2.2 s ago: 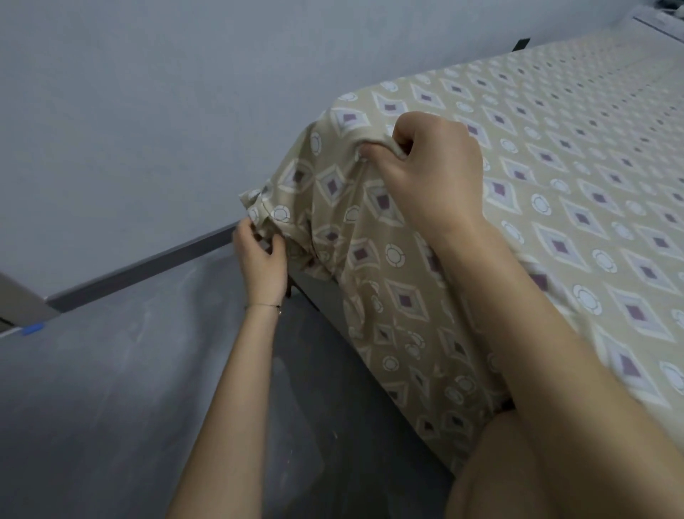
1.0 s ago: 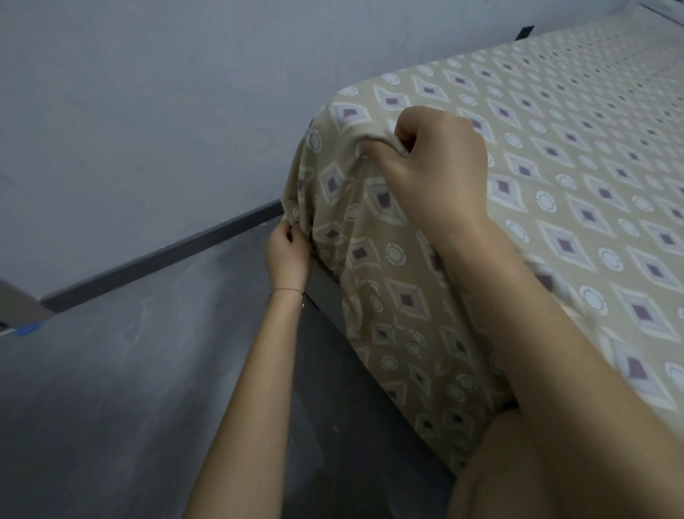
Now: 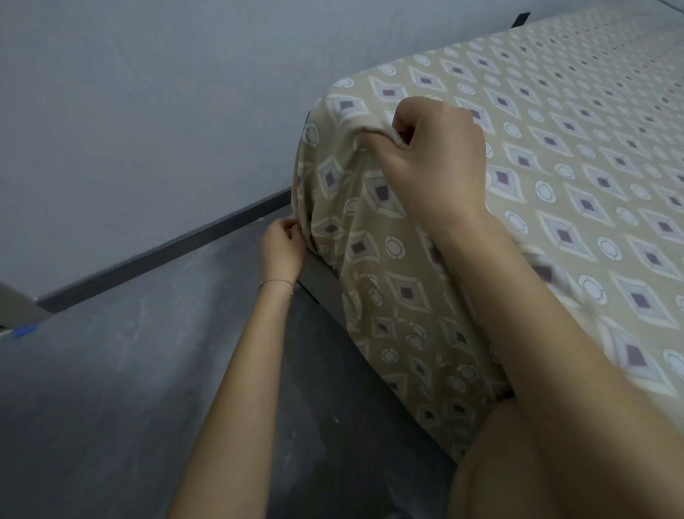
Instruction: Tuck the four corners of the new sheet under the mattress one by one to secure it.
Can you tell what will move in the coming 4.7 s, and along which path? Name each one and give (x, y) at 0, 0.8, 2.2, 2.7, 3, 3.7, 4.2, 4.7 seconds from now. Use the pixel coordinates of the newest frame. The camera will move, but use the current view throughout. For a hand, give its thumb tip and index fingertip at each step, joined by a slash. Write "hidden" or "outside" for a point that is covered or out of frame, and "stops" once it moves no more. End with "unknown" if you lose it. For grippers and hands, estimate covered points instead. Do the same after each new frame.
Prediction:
beige diamond-patterned bed sheet: (529, 180) (538, 181) (610, 258) (625, 291) (622, 282) (631, 303) (642, 314) (640, 306)
left hand: (293, 229)/(306, 233) (342, 281)/(347, 294) (374, 324)/(369, 314) (394, 339)/(394, 310) (391, 318)/(408, 299) (428, 363)/(445, 349) (432, 359)/(445, 362) (449, 389)/(462, 407)
right hand: (365, 128)/(412, 148) (358, 142)/(401, 160) (471, 252)/(496, 260) (495, 241)/(550, 278) (488, 243)/(547, 278) (496, 246)/(549, 278) (490, 246)/(545, 279) (458, 269)/(509, 259)

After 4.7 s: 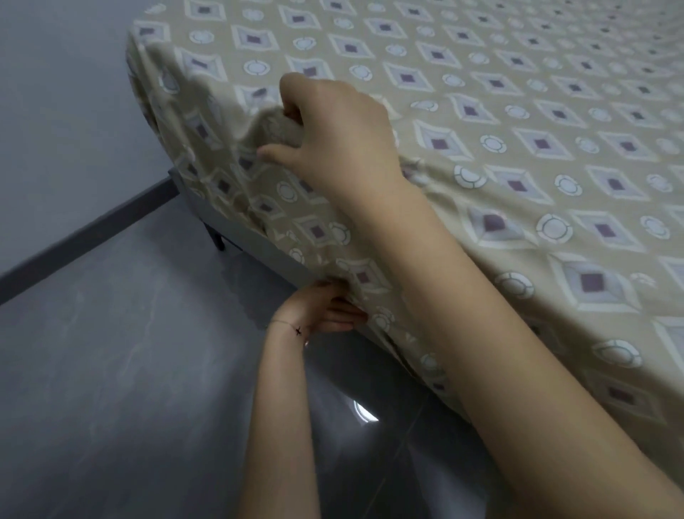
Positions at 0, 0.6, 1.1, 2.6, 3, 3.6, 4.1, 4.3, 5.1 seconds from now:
beige diamond-patterned bed sheet: (460, 150) (488, 155) (571, 184) (624, 234) (621, 222) (614, 233) (619, 236) (614, 234) (624, 242)
left hand: (349, 289)/(360, 300) (353, 251)/(359, 269) (364, 311)/(352, 314) (387, 320)/(400, 306) (386, 302)/(408, 288) (391, 323)/(413, 316) (402, 331)/(423, 316) (398, 334)/(413, 316) (416, 343)/(436, 318)
right hand: (261, 140)/(299, 117) (339, 181)/(364, 167) (491, 282)/(504, 264) (513, 230)/(538, 247) (515, 241)/(527, 245) (513, 239)/(520, 241) (520, 239)/(521, 238) (515, 236)/(517, 236) (515, 233)/(519, 233)

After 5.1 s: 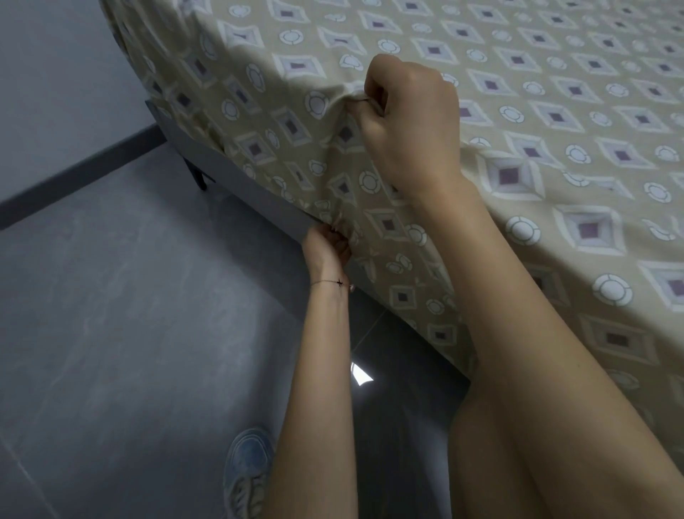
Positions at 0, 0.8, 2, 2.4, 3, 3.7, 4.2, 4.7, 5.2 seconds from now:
beige diamond-patterned bed sheet: (472, 123) (482, 122) (478, 189) (471, 204) (480, 194) (488, 197) (499, 193) (517, 206) (527, 207)
left hand: (333, 233)/(350, 212) (328, 198)/(320, 210) (375, 253)/(378, 243) (367, 267)/(377, 265) (375, 255)/(381, 254) (378, 232)/(395, 230) (369, 260)/(387, 256) (381, 232)/(406, 235) (380, 235)/(404, 240)
right hand: (370, 103)/(376, 106) (364, 120)/(373, 115) (405, 296)/(412, 292) (433, 290)/(416, 298) (439, 302)/(429, 293) (428, 294)/(432, 274) (428, 295)/(425, 278) (473, 338)/(473, 329) (471, 332)/(482, 316)

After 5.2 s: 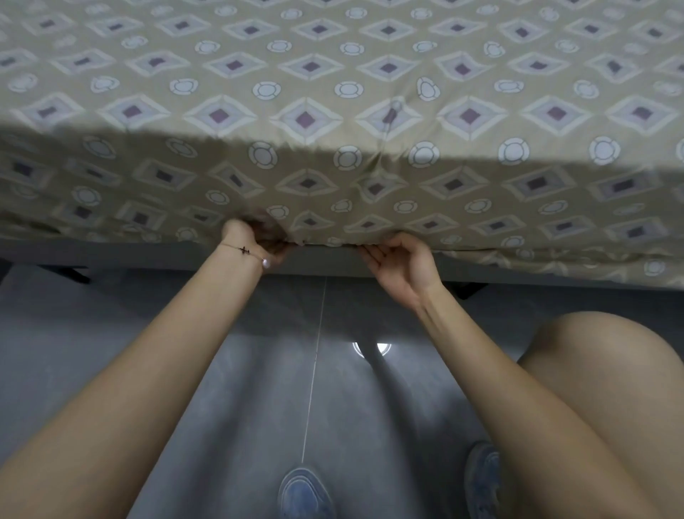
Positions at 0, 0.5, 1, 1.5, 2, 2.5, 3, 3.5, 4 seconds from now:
beige diamond-patterned bed sheet: (353, 118) (362, 111) (402, 50) (446, 7) (460, 18) (437, 14) (420, 24) (476, 33) (586, 27)
left hand: (259, 216)/(282, 207) (334, 258)/(345, 264) (414, 226)/(403, 230) (472, 171)/(471, 135) (451, 128)/(439, 140) (476, 93)/(449, 130) (458, 112)/(446, 139) (541, 149)/(551, 139) outside
right hand: (380, 246)/(379, 228) (376, 249)/(370, 237) (450, 262)/(441, 256) (478, 259)/(470, 249) (484, 259)/(465, 241) (461, 235)/(455, 220) (457, 243)/(450, 223) (550, 261)/(539, 248) (654, 257)/(655, 248)

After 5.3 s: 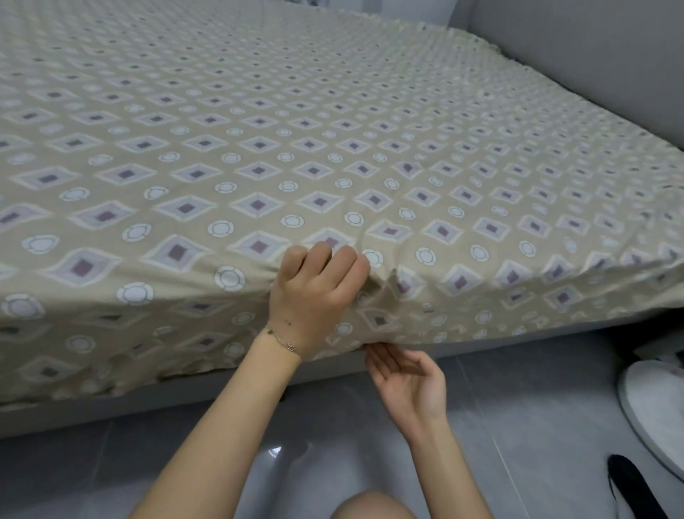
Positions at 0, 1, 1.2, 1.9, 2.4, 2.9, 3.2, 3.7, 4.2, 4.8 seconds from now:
beige diamond-patterned bed sheet: (310, 177) (307, 181) (317, 184) (339, 193) (330, 184) (327, 183) (324, 181) (335, 184) (370, 183) (428, 172)
left hand: (329, 251)/(343, 275) (326, 253)/(345, 271) (330, 260)/(344, 273) (350, 266)/(359, 268) (354, 262)/(364, 263) (363, 255)/(369, 261) (362, 254)/(370, 259) (370, 267)/(380, 261) (443, 257)/(448, 262) (503, 274)/(525, 258)
right hand: (397, 352)/(381, 335) (387, 330)/(386, 340) (388, 351)/(399, 364) (418, 338)/(399, 334) (427, 344)/(397, 336) (428, 346)/(396, 340) (418, 331)/(394, 321) (403, 335)/(394, 327) (454, 335)/(447, 336) (521, 327)/(522, 322)

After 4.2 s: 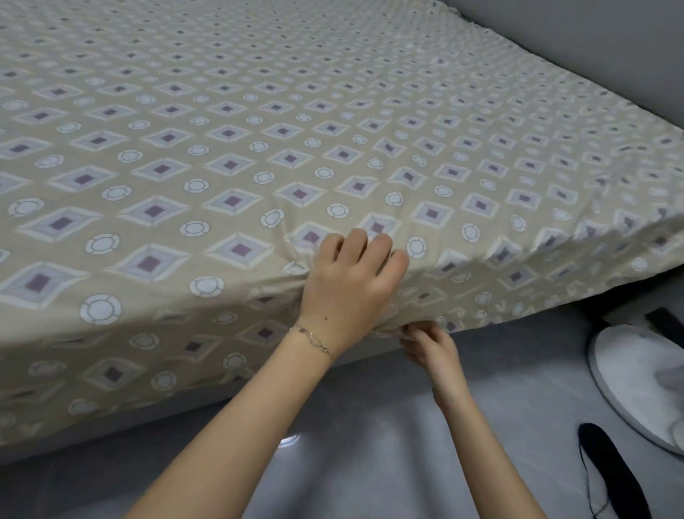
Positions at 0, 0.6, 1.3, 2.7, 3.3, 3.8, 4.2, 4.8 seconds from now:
beige diamond-patterned bed sheet: (297, 173) (368, 155) (393, 152) (411, 164) (412, 161) (449, 167) (492, 174) (530, 161)
left hand: (374, 253)/(380, 258) (451, 261)/(471, 242) (494, 221)/(498, 236) (517, 213)/(511, 235) (495, 221)/(511, 233) (576, 226)/(589, 230) (605, 229)/(621, 204) (681, 215)/(649, 199)
right hand: (409, 329)/(403, 329) (482, 311)/(481, 306) (493, 306)/(492, 291) (528, 302)/(494, 292) (519, 287)/(509, 279) (607, 271)/(587, 281) (618, 282)/(628, 295) outside/(680, 230)

